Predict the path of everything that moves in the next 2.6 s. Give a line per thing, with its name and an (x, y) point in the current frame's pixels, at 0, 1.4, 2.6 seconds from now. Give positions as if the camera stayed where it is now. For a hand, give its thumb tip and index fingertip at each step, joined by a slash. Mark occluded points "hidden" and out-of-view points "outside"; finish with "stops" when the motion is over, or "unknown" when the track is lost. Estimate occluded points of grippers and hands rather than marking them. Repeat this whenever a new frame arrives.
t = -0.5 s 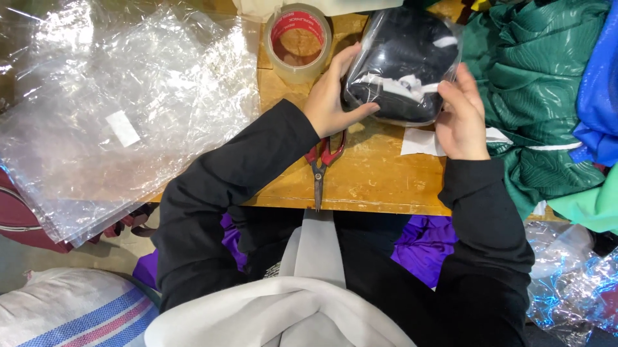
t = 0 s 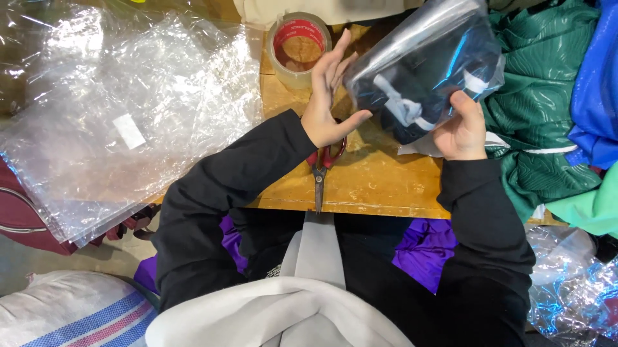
black folded garment in a clear plastic bag: (425, 69) (402, 65) (396, 77)
left hand: (371, 112)/(343, 52) (365, 109)/(328, 53) (357, 110)/(324, 52)
right hand: (451, 95)/(453, 72) (436, 102)/(486, 51) (418, 108)/(475, 53)

